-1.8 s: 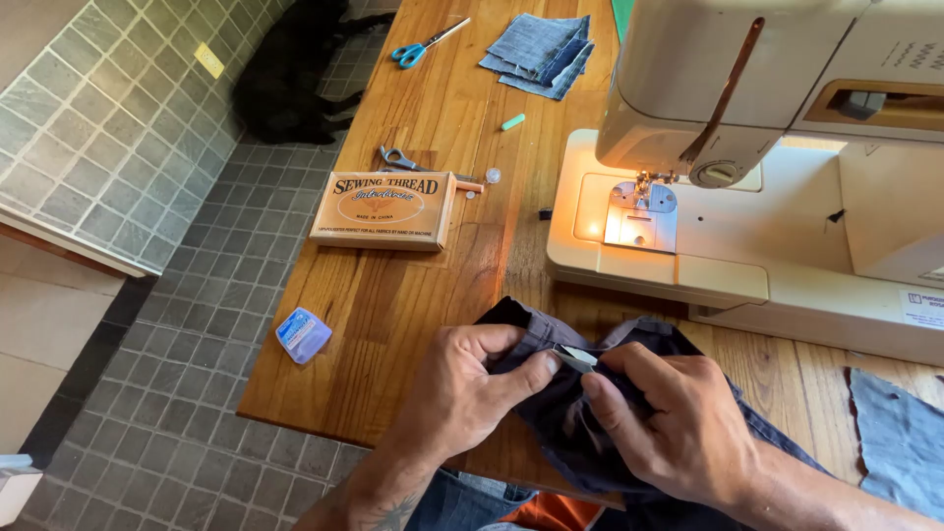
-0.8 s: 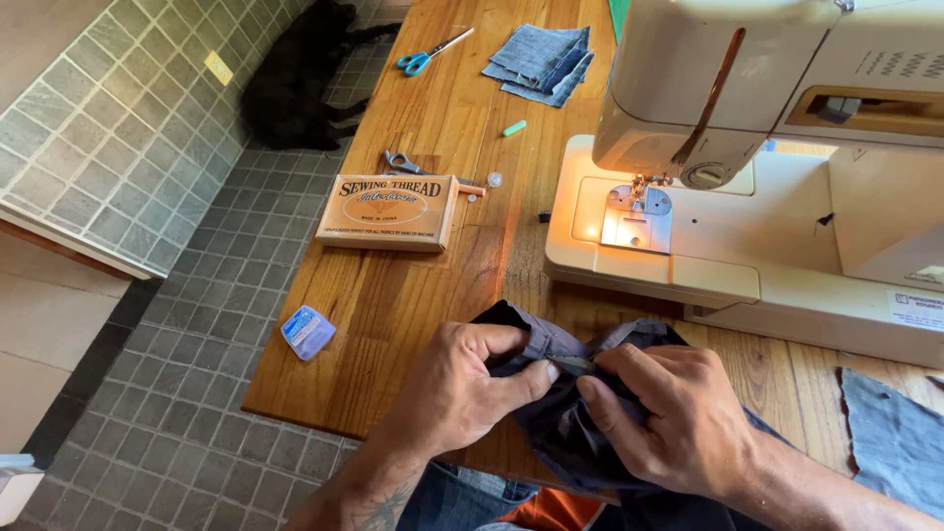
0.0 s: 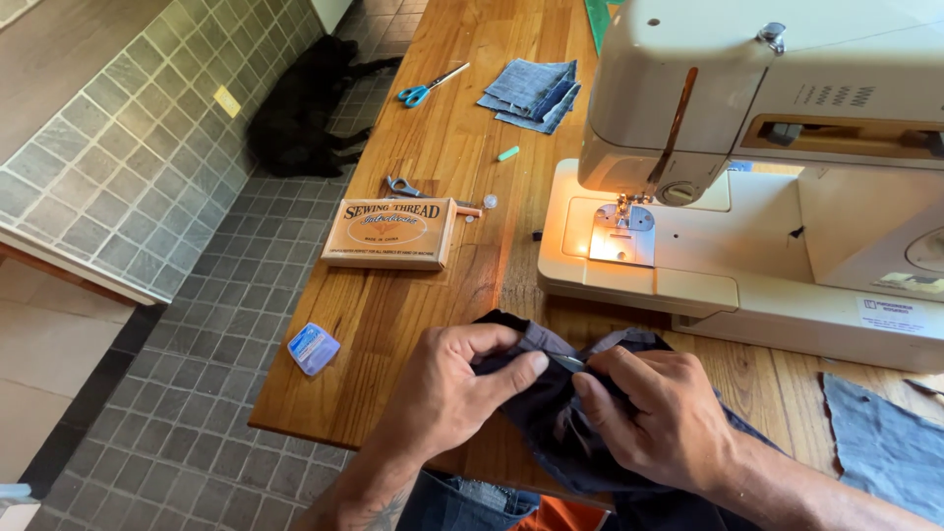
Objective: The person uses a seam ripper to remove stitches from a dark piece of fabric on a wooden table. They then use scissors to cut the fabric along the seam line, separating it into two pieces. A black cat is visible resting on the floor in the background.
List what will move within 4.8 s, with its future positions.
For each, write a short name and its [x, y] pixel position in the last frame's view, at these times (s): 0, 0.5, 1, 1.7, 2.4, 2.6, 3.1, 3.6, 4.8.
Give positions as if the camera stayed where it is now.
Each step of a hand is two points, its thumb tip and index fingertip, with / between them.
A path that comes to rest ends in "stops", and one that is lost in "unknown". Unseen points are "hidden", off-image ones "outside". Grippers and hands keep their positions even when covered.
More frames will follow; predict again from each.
dark navy fabric garment: [578, 438] [579, 438] [579, 437] [582, 435] [573, 429] [572, 426] [577, 424] [596, 425] [594, 431]
blue-handled thread snips: [577, 367] [577, 362] [577, 362] [581, 359] [574, 365] [576, 364] [577, 357] [607, 351] [577, 363]
left hand: [544, 360]/[536, 370] [550, 358]/[552, 353] [547, 357]/[550, 359] [554, 359]/[548, 376] [527, 343]/[542, 342] [529, 342]/[545, 343] [542, 350]/[543, 360] [529, 340]/[543, 339] [529, 347]/[540, 348]
right hand: [581, 383]/[599, 390] [583, 379]/[600, 382] [578, 381]/[598, 379] [585, 377]/[596, 375] [582, 381]/[590, 387] [583, 380]/[591, 389] [585, 373]/[592, 385] [584, 356]/[583, 328] [590, 366]/[594, 405]

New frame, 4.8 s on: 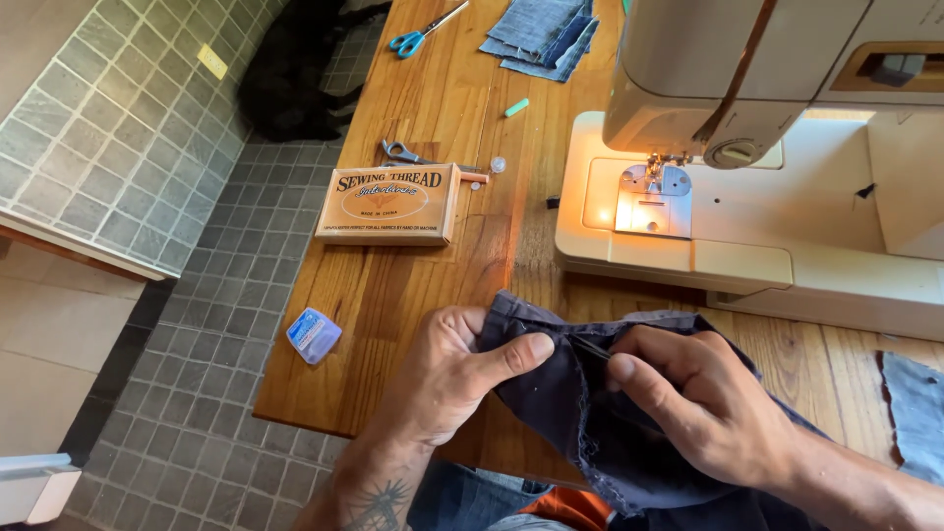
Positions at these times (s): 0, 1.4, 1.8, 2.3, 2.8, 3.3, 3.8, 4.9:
dark navy fabric garment: [622, 434] [623, 439] [625, 440] [624, 441] [633, 442] [644, 442] [632, 437] [630, 437]
blue-handled thread snips: [602, 354] [604, 357] [601, 355] [599, 357] [631, 351] [641, 331] [653, 316] [599, 355]
left hand: [548, 342]/[560, 340] [565, 357]/[571, 352] [572, 357]/[575, 354] [578, 361]/[584, 350] [576, 372]/[583, 357] [583, 400]/[599, 375] [567, 370]/[577, 350] [580, 384]/[586, 358]
right hand: [617, 360]/[621, 400] [617, 361]/[626, 402] [612, 358]/[624, 401] [609, 359]/[629, 402] [619, 360]/[605, 330] [657, 349]/[619, 312] [650, 338]/[659, 314] [608, 355]/[631, 402]

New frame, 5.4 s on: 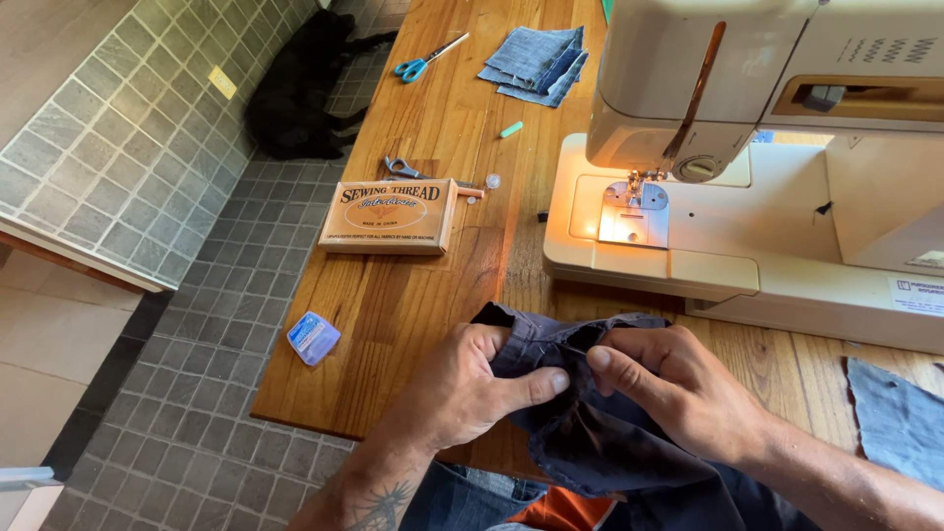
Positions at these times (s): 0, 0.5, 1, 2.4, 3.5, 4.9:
blue-handled thread snips: [584, 354] [580, 359] [577, 363] [616, 338] [581, 355] [581, 359]
left hand: [565, 377]/[573, 355] [567, 384]/[572, 362] [569, 389]/[573, 368] [555, 377]/[566, 371] [550, 365]/[567, 362] [546, 364]/[566, 354]
right hand: [591, 353]/[616, 400] [587, 359]/[620, 400] [585, 362]/[623, 400] [604, 346]/[604, 341] [590, 353]/[594, 397] [590, 360]/[598, 399]

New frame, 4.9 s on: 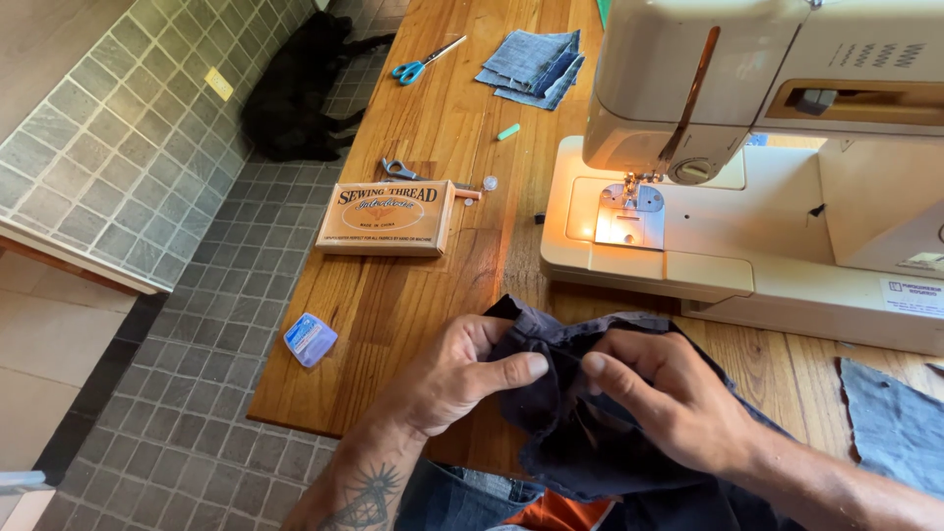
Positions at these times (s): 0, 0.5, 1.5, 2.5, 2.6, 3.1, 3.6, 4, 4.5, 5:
blue-handled thread snips: [578, 358] [577, 357] [580, 357] [627, 318] [629, 311] [580, 357] [579, 356] [580, 362] [606, 359] [624, 340]
left hand: [544, 364]/[563, 354] [550, 361]/[567, 352] [552, 362]/[570, 350] [557, 367]/[561, 374] [553, 361]/[557, 364] [546, 362]/[560, 362] [551, 364]/[564, 363] [559, 376]/[575, 363] [556, 385]/[568, 370] [536, 361]/[543, 397]
right hand: [588, 360]/[596, 398] [584, 356]/[593, 399] [587, 359]/[609, 399] [601, 320]/[604, 329] [621, 324]/[612, 307] [590, 358]/[604, 405] [587, 355]/[610, 400] [578, 365]/[598, 405] [579, 369]/[572, 318] [595, 342]/[608, 366]

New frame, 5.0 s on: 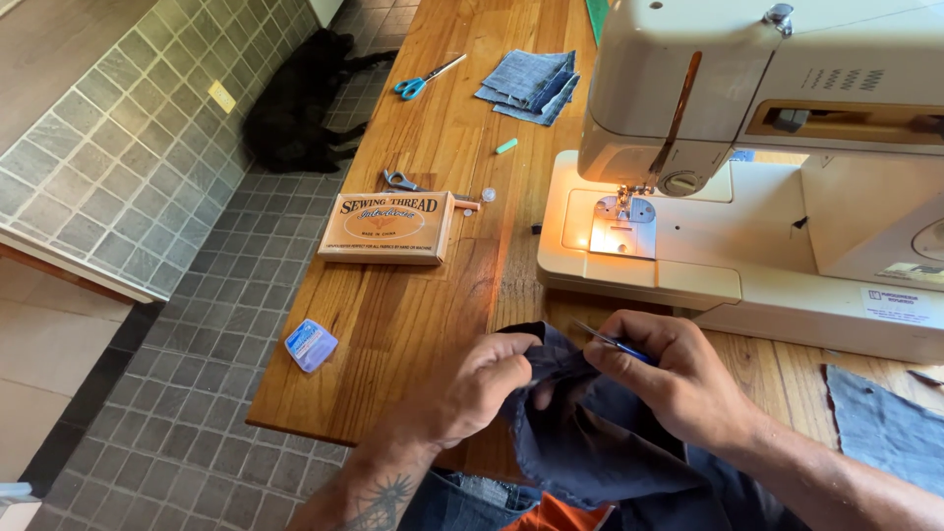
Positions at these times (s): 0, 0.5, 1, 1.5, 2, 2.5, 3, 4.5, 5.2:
dark navy fabric garment: [605, 440] [611, 433] [611, 430] [619, 421] [606, 421] [607, 424] [609, 427] [606, 424] [614, 429]
blue-handled thread snips: [618, 347] [618, 325] [616, 328] [633, 319] [582, 351] [586, 344] [586, 343] [584, 343] [618, 338]
left hand: [533, 366]/[540, 401] [551, 377]/[541, 322] [566, 364]/[567, 352] [561, 355]/[546, 346] [547, 336]/[533, 329] [546, 336]/[536, 331] [544, 337]/[541, 334] [548, 340]/[552, 339] [565, 354]/[556, 345]
right hand: [590, 348]/[603, 373] [599, 334]/[623, 356] [600, 340]/[621, 360] [614, 321]/[606, 302] [599, 354]/[610, 398] [599, 345]/[610, 391] [597, 346]/[619, 391] [593, 346]/[622, 391] [591, 342]/[591, 341]

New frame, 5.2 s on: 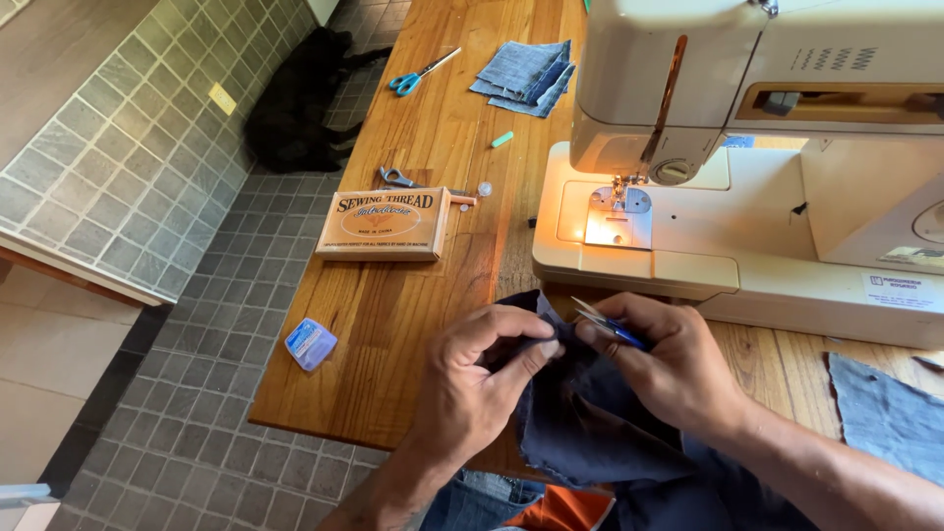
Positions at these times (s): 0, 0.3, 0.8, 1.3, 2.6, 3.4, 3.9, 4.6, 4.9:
dark navy fabric garment: [608, 420] [608, 423] [606, 420] [585, 427] [589, 428] [593, 427] [602, 425] [612, 428] [592, 429]
blue-handled thread snips: [612, 329] [626, 320] [622, 317] [576, 353] [582, 337] [585, 336] [593, 339] [602, 302] [572, 350]
left hand: [557, 346]/[547, 336] [535, 360]/[528, 356] [553, 365]/[538, 352] [542, 336]/[527, 335] [548, 336]/[521, 340] [546, 333]/[518, 336] [545, 354]/[544, 321] [542, 357]/[537, 316] [528, 338]/[515, 301]
right hand: [585, 333]/[585, 332] [592, 324]/[617, 344] [597, 320]/[611, 319] [576, 377]/[579, 359] [585, 354]/[597, 364] [585, 355]/[599, 363] [614, 358]/[592, 322] [593, 318]/[594, 293] [577, 372]/[585, 358]

